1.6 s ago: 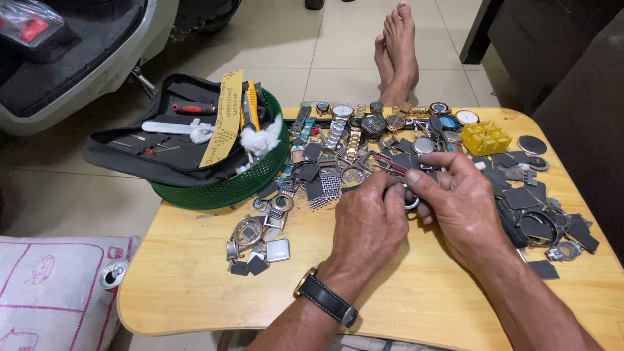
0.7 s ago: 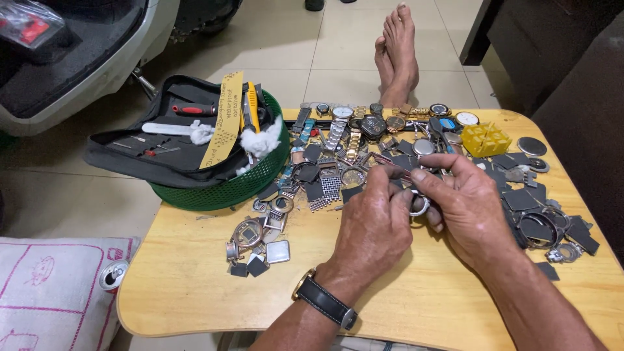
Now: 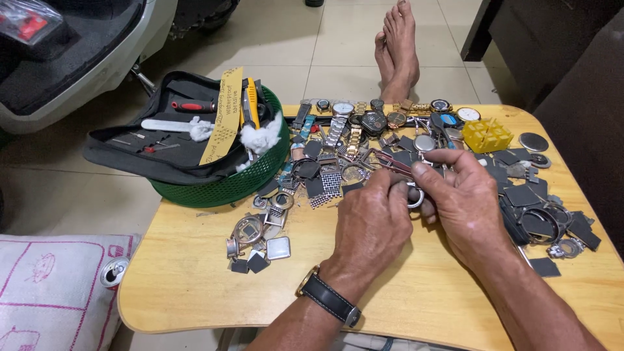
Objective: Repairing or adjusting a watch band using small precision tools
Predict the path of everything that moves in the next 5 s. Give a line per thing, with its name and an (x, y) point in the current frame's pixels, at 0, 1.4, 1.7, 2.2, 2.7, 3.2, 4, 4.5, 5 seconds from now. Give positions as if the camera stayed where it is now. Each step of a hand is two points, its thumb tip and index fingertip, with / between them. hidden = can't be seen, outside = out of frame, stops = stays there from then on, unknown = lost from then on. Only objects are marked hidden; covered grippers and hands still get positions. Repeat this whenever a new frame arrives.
left hand: (401, 187)/(404, 186) (391, 184)/(392, 182) (392, 182)/(393, 181) (400, 189)/(399, 192) (393, 184)/(393, 176) (393, 183)/(393, 178) (404, 191)/(401, 192) (395, 183)/(400, 185) (403, 189)/(405, 189)
right hand: (420, 171)/(427, 155) (414, 182)/(421, 156) (412, 184)/(421, 158) (418, 180)/(425, 157) (415, 180)/(420, 158) (413, 185)/(413, 172) (426, 174)/(433, 155) (415, 184)/(422, 161) (422, 164)/(428, 161)

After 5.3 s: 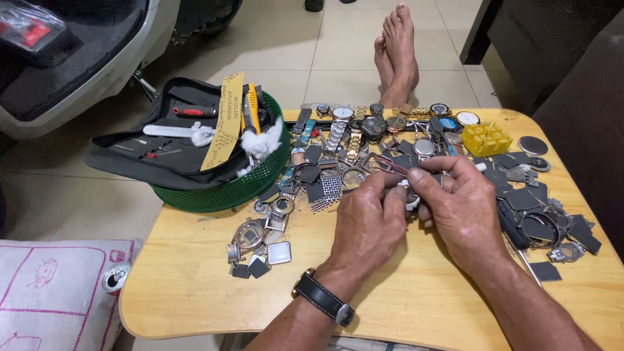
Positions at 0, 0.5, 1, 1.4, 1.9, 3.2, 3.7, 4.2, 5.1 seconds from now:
silver round watch case: (409, 196) (403, 193) (415, 198) (406, 194) (408, 194) (399, 188) (398, 187) (405, 191) (404, 196)
left hand: (398, 192)/(407, 185) (390, 187)/(403, 182) (399, 193)/(410, 185) (389, 188)/(398, 183) (393, 188)/(397, 184) (384, 183)/(390, 182) (384, 182)/(393, 183) (390, 183)/(399, 186) (393, 184)/(391, 170)
right hand: (417, 174)/(425, 166) (407, 184)/(417, 176) (422, 170)/(427, 166) (416, 179)/(420, 172) (416, 176)/(421, 168) (412, 181)/(426, 167) (407, 182)/(422, 167) (417, 177)/(428, 168) (409, 184)/(423, 168)

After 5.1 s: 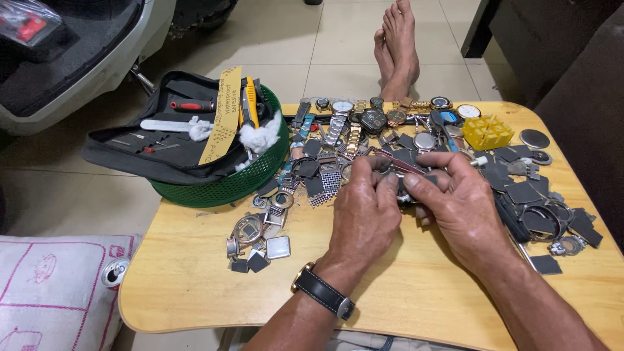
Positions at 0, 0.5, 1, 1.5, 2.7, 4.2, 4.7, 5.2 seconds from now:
left hand: (390, 177)/(388, 164) (401, 184)/(398, 171) (390, 181)/(399, 179) (395, 185)/(404, 184) (397, 186)/(402, 185) (383, 177)/(389, 179) (391, 182)/(398, 184) (381, 179)/(390, 177)
right hand: (407, 178)/(421, 161) (418, 167)/(431, 157) (405, 178)/(419, 160) (418, 164)/(430, 156) (420, 166)/(430, 158) (403, 177)/(423, 157) (415, 169)/(428, 158) (401, 179)/(416, 162)

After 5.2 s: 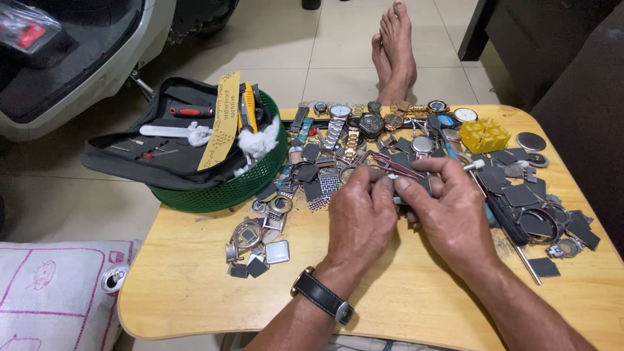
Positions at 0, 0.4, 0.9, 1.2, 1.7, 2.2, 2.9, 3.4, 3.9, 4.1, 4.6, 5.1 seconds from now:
silver round watch case: (397, 190) (408, 200) (402, 195) (407, 199) (405, 195) (402, 192) (399, 189) (407, 190) (399, 187) (406, 191) (398, 190) (404, 191)
left hand: (380, 184)/(388, 181) (396, 190)/(406, 189) (391, 187)/(399, 187) (397, 190)/(405, 190) (389, 188)/(397, 188) (388, 187)/(393, 183) (388, 185)/(392, 182) (396, 190)/(402, 184) (383, 182)/(386, 183) (391, 189)/(399, 186) (382, 182)/(390, 183) (389, 183)/(395, 184)
right hand: (400, 183)/(414, 166) (411, 173)/(421, 166) (406, 182)/(420, 164) (411, 176)/(422, 161) (412, 173)/(424, 160) (407, 176)/(422, 159) (404, 179)/(414, 168) (419, 168)/(428, 160) (408, 178)/(421, 164) (416, 170)/(424, 163) (401, 179)/(415, 165) (415, 171)/(425, 160)

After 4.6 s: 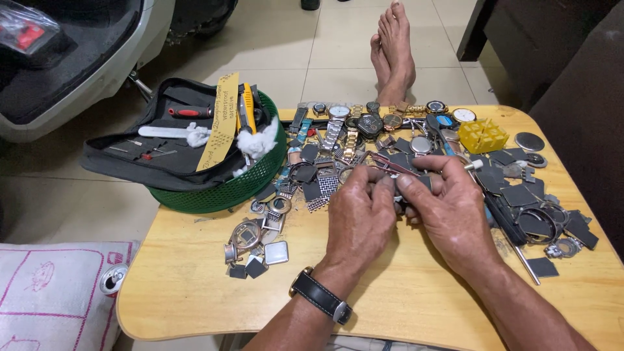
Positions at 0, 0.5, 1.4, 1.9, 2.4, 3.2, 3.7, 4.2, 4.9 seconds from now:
silver round watch case: (398, 190) (404, 191) (407, 194) (404, 197) (408, 198) (411, 198) (409, 202) (408, 196) (406, 194)
left hand: (381, 183)/(390, 183) (389, 183)/(395, 184) (395, 184)/(403, 186) (391, 186)/(401, 182) (398, 187)/(395, 177) (395, 189)/(406, 183) (395, 190)/(393, 174) (396, 189)/(397, 173) (394, 187)/(395, 188)
right hand: (401, 179)/(414, 165) (415, 171)/(425, 160) (414, 170)/(425, 162) (407, 179)/(419, 165) (409, 174)/(420, 163) (412, 174)/(422, 162) (417, 186)/(413, 166) (419, 180)/(422, 162) (415, 181)/(421, 160)

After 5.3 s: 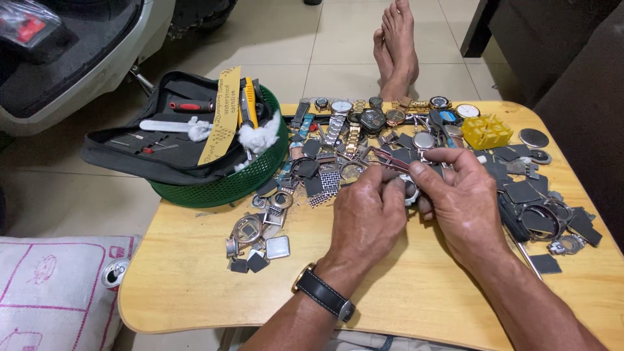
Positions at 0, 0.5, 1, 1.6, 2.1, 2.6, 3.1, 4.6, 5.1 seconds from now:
left hand: (397, 184)/(399, 189) (392, 180)/(390, 179) (389, 182)/(390, 174) (395, 187)/(394, 185) (392, 182)/(394, 169) (396, 185)/(395, 185) (395, 185)/(399, 183) (391, 180)/(397, 180) (386, 173)/(393, 175)
right hand: (417, 171)/(426, 155) (412, 180)/(420, 156) (409, 181)/(418, 159) (416, 176)/(421, 154) (416, 175)/(423, 156) (417, 178)/(423, 156) (418, 171)/(425, 154) (418, 169)/(430, 157) (408, 175)/(424, 158)

